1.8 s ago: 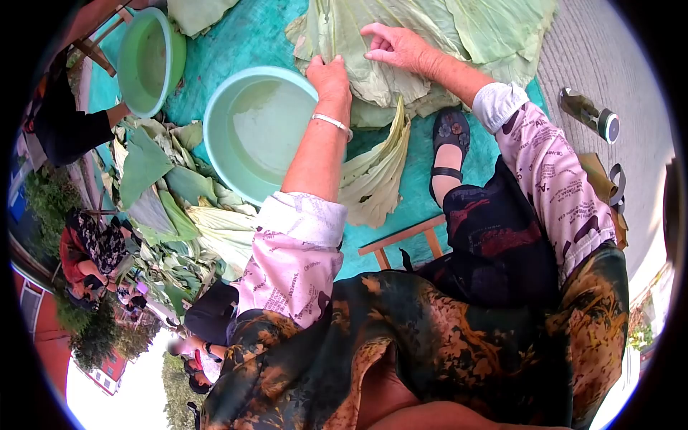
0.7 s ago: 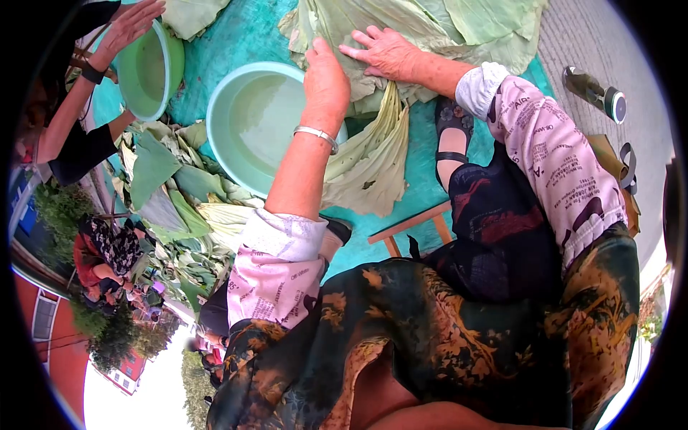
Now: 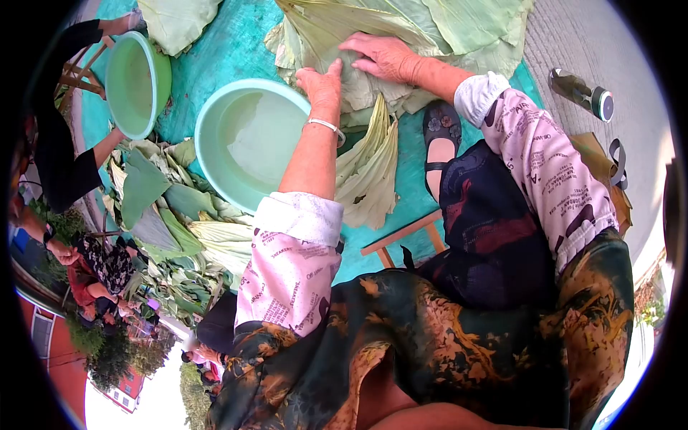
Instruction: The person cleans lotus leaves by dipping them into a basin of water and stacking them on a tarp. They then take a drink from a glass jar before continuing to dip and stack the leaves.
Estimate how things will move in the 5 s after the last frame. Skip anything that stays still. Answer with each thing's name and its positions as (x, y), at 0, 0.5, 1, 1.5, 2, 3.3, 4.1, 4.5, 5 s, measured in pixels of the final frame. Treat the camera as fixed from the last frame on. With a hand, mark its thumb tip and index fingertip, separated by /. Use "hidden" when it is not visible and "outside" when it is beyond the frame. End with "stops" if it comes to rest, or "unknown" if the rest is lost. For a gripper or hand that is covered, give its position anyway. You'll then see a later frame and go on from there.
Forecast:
pale green lotus leaf with a folded edge: (339, 24) (347, 10) (375, 1) (391, 90) stops
thin gray-green lotus leaf: (369, 172) (369, 172) (369, 172) (369, 172) (369, 172) (360, 249) (285, 243) (274, 204) (248, 181)
yellow-green ribbed lotus leaf: hidden hidden hidden hidden hidden (309, 225) (176, 300) (179, 357) (217, 405)
left hand: (338, 63)/(308, 71) (351, 54)/(300, 69) (368, 23)/outside (381, 38)/outside (374, 38)/outside (338, 246)/(331, 222) (158, 317)/(152, 294) (164, 380)/(153, 358) (188, 427)/(179, 419)
right hand: (356, 69)/(341, 46) (399, 50)/(382, 29) (399, 56)/(382, 32) (442, 99)/(425, 74) (390, 59)/(381, 25) (364, 228)/(350, 205) (237, 257)/(241, 229) (221, 223)/(221, 207) (276, 209)/(258, 198)

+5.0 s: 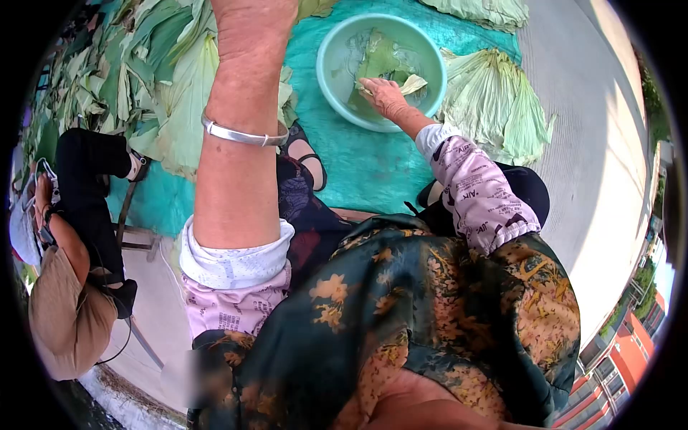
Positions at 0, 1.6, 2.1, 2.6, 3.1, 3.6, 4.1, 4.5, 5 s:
thin gray-green lotus leaf: (385, 67) (390, 54) (399, 53) (407, 53) (415, 52) (423, 45) (433, 61) (450, 71) (473, 97)
yellow-green ribbed lotus leaf: (312, 8) (342, 25) (347, 17) (351, 10) (355, 4) (337, 65) (351, 74) (374, 73) (407, 94)
right hand: (364, 94)/(363, 79) (412, 36)/(407, 36) unknown

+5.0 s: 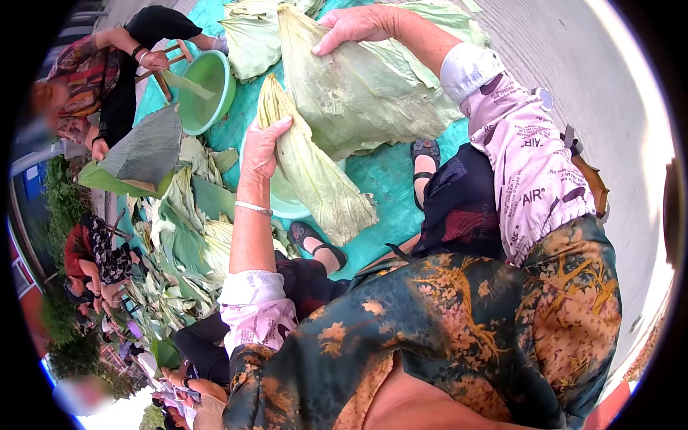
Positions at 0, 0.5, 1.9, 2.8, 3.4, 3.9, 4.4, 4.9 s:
thin gray-green lotus leaf: (360, 91) (419, 85) (426, 78) (396, 127) stops
yellow-green ribbed lotus leaf: (312, 172) (380, 153) (399, 129) (398, 117) (256, 174) (280, 174) (292, 185) (266, 184)
left hand: (288, 118)/(283, 103) (370, 89)/(362, 76) (392, 66)/(385, 62) (371, 59)/(367, 54) (235, 159)/(229, 159) (286, 159)/(282, 159) (295, 170)/(296, 169) (253, 173)/(246, 170)
right hand: (316, 56)/(314, 56) (424, 51)/(423, 44) (467, 61)/(467, 60) (431, 69)/(433, 44) (428, 71)/(430, 45) (427, 72)/(429, 47) (427, 72)/(429, 48) (440, 75)/(440, 51)

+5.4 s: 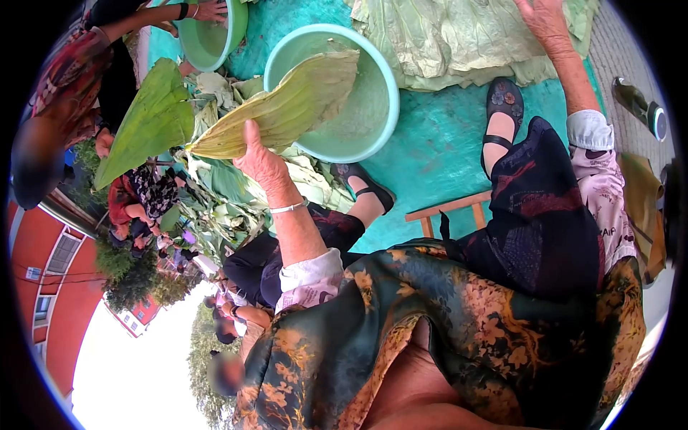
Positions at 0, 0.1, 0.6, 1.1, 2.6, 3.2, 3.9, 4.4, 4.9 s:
yellow-green ribbed lotus leaf: (285, 110) (282, 111) (277, 111) (257, 82) outside stops
left hand: (249, 122)/(236, 119) (247, 122)/(234, 120) (240, 123)/(226, 123) (182, 114)/(169, 105) unknown

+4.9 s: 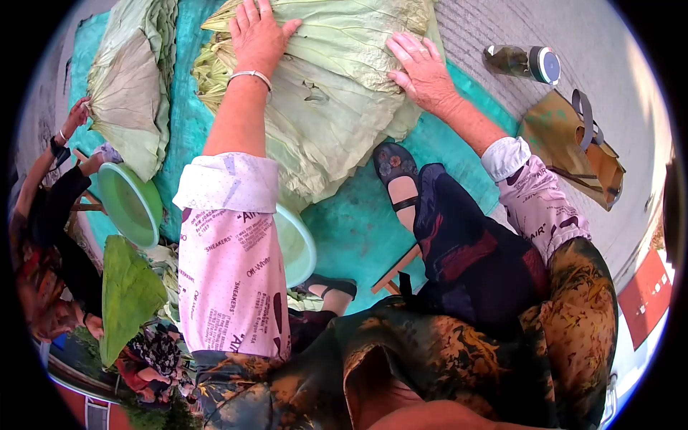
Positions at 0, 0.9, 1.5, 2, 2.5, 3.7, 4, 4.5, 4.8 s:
yellow-green ribbed lotus leaf: (333, 32) (334, 30) (294, 34) stops
right hand: (387, 77)/(385, 45) (383, 60)/(376, 55) (368, 23)/outside outside unknown

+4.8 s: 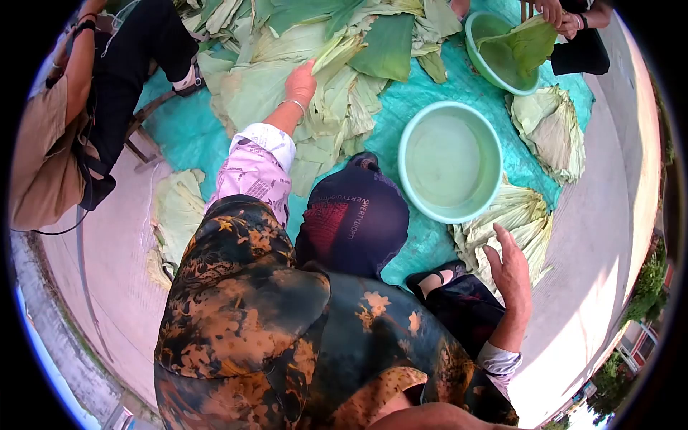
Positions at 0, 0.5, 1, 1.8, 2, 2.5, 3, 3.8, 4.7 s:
folded green lotus leaf with a drooping flap: (285, 81) (306, 89) (516, 273) (490, 265) (494, 246) (478, 192) (525, 241) (527, 200) (538, 225)
green fan-shaped lotus leaf: hidden (356, 35) (561, 260) (509, 290) (520, 289) (498, 246) (510, 186) (484, 195) (486, 192)
left hand: (313, 74)/(313, 61) (310, 93)/(305, 68) (522, 273)/(536, 246) (507, 262)/(514, 240) (510, 232)/(514, 212) (510, 158)/(513, 133) (536, 209)/(542, 167) (540, 177)/(523, 123) (553, 191)/(558, 155)
right hand: (490, 249)/(500, 227) (498, 278)/(509, 257) (537, 294)/(551, 270) (526, 298)/(532, 279) (539, 292)/(547, 274) (526, 246)/(529, 235) (528, 194)/(529, 186) (488, 192)/(492, 188) (487, 185)/(491, 179)

